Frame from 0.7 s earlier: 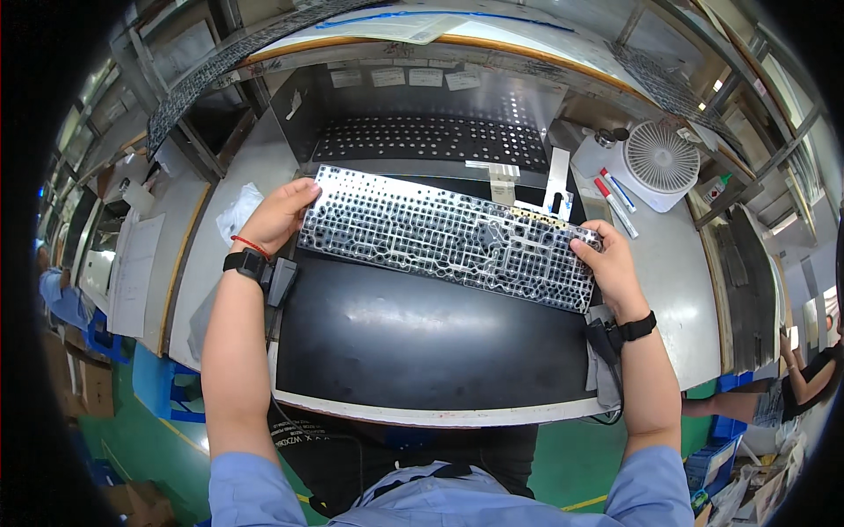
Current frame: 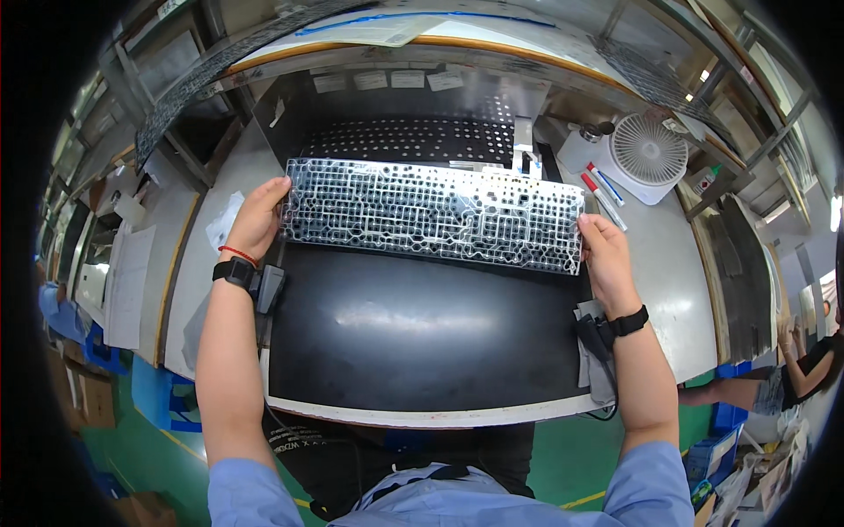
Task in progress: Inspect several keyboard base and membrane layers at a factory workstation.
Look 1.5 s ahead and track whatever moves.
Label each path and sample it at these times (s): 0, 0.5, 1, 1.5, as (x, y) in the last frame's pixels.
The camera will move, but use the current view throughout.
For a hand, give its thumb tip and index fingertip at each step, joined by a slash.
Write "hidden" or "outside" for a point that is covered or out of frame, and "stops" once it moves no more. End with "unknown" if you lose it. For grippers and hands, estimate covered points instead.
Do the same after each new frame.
keyboard base and membrane with ribbon cable: (435, 215) (437, 209) (442, 199) hidden
left hand: (287, 179)/(300, 182) (282, 180)/(290, 189) (288, 184)/(295, 179) (262, 172)/(271, 165)

